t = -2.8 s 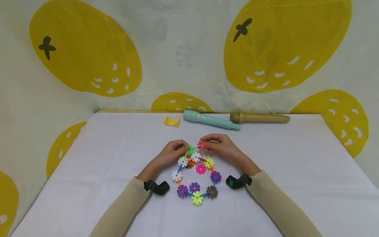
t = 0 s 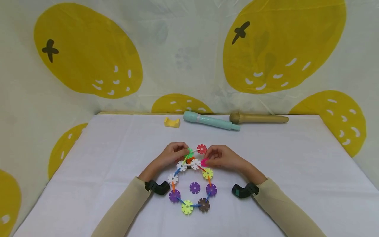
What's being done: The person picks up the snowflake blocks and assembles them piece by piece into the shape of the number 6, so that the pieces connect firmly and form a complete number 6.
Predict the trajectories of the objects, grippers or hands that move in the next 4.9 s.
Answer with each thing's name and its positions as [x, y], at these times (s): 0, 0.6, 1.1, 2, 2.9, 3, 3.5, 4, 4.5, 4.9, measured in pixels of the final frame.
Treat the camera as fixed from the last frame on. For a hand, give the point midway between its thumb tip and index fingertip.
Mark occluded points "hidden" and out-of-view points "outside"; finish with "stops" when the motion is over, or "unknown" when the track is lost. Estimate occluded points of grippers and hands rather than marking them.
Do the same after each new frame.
red snowflake block: [202, 149] [202, 148] [201, 147] [199, 147] [200, 147] [199, 146] [192, 147] [188, 149] [188, 149] [186, 147]
pink snowflake block: [204, 162] [208, 153] [207, 149] [206, 149] [206, 147] [205, 147] [199, 148] [195, 149] [195, 149] [192, 146]
orange snowflake block: [190, 161] [190, 161] [190, 161] [190, 161] [190, 161] [190, 161] [190, 161] [191, 160] [194, 158] [196, 154]
left hand: [192, 153] [192, 152] [193, 153] [197, 149] [199, 148] [198, 147] [192, 148] [188, 150] stops
right hand: [209, 162] [213, 152] [214, 151] [212, 151] [211, 149] [211, 149] [204, 160] [196, 160] [200, 158] [201, 153]

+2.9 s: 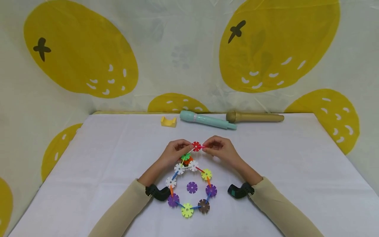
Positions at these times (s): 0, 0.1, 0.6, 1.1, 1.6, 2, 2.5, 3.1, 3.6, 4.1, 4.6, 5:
red snowflake block: [197, 146] [196, 146] [189, 147] [185, 148] [185, 148] [183, 146] [183, 147] [183, 147] [184, 147] [184, 148] [183, 149] [181, 148]
pink snowflake block: [203, 147] [202, 146] [195, 148] [192, 149] [192, 148] [189, 145] [189, 145] [190, 146] [190, 147] [191, 148] [189, 147] [186, 146]
orange snowflake block: [188, 161] [188, 161] [188, 161] [188, 159] [190, 157] [193, 153] [197, 147] [198, 145] [197, 146] [197, 147] [195, 146] [193, 146]
left hand: [196, 147] [195, 147] [188, 148] [184, 149] [184, 149] [183, 148] [183, 148] [183, 148] [184, 149] [184, 150] [185, 150] [182, 148]
right hand: [208, 148] [208, 149] [200, 159] [193, 160] [197, 158] [198, 152] [200, 144] stops

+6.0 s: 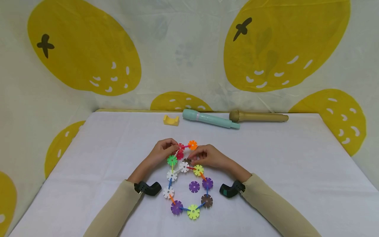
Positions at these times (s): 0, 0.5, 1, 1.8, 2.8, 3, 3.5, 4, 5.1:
red snowflake block: [181, 148] [180, 148] [181, 148] [179, 148] [180, 151] [179, 152] [176, 156] [176, 157] [173, 154]
pink snowflake block: [187, 146] [186, 146] [187, 145] [185, 146] [185, 147] [183, 147] [181, 149] [181, 150] [177, 149]
orange snowflake block: [192, 145] [192, 144] [192, 143] [191, 144] [191, 144] [189, 144] [186, 146] [186, 147] [183, 145]
brown snowflake block: [187, 162] [188, 162] [193, 160] [198, 149] [199, 145] [197, 145] [194, 146] [193, 147] [189, 145]
right hand: [194, 162] [191, 164] [198, 160] [203, 150] [202, 147] [201, 147] [199, 148] [198, 148] [198, 151]

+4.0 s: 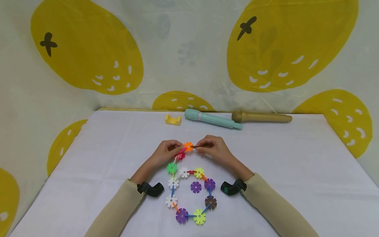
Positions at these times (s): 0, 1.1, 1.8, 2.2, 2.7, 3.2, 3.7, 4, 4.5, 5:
pink snowflake block: [183, 150] [179, 149] [179, 149] [175, 148] [177, 149] [179, 150] stops
orange snowflake block: [188, 147] [185, 145] [184, 144] [181, 143] [182, 145] [185, 146] stops
brown snowflake block: [195, 147] [191, 145] [191, 144] [187, 143] [189, 145] [191, 146] [191, 145] [192, 146] stops
pink snowflake block: [182, 156] [182, 156] [182, 156] [184, 156] [188, 153] [198, 151] [201, 147] [199, 148] [198, 150] [198, 151]
left hand: [187, 149] [184, 145] [184, 144] [181, 143] [183, 145] [185, 146] stops
right hand: [200, 148] [200, 151] [195, 155] [191, 156] [195, 154] [201, 148] [206, 145] [204, 146] stops

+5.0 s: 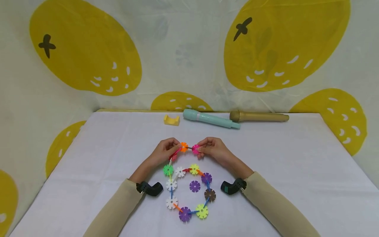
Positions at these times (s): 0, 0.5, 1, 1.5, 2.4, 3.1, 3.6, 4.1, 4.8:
pink snowflake block: [196, 150] [197, 146] [198, 145] [199, 147] [198, 150] [197, 150] [199, 148] [196, 140] [200, 143]
purple snowflake block: [195, 186] [195, 186] [195, 186] [195, 186] [195, 186] [196, 183] [197, 165] [206, 146] [206, 146]
right hand: [202, 148] [203, 146] [203, 163] [199, 181] [197, 187] [201, 182] [203, 166] [213, 148] [213, 148]

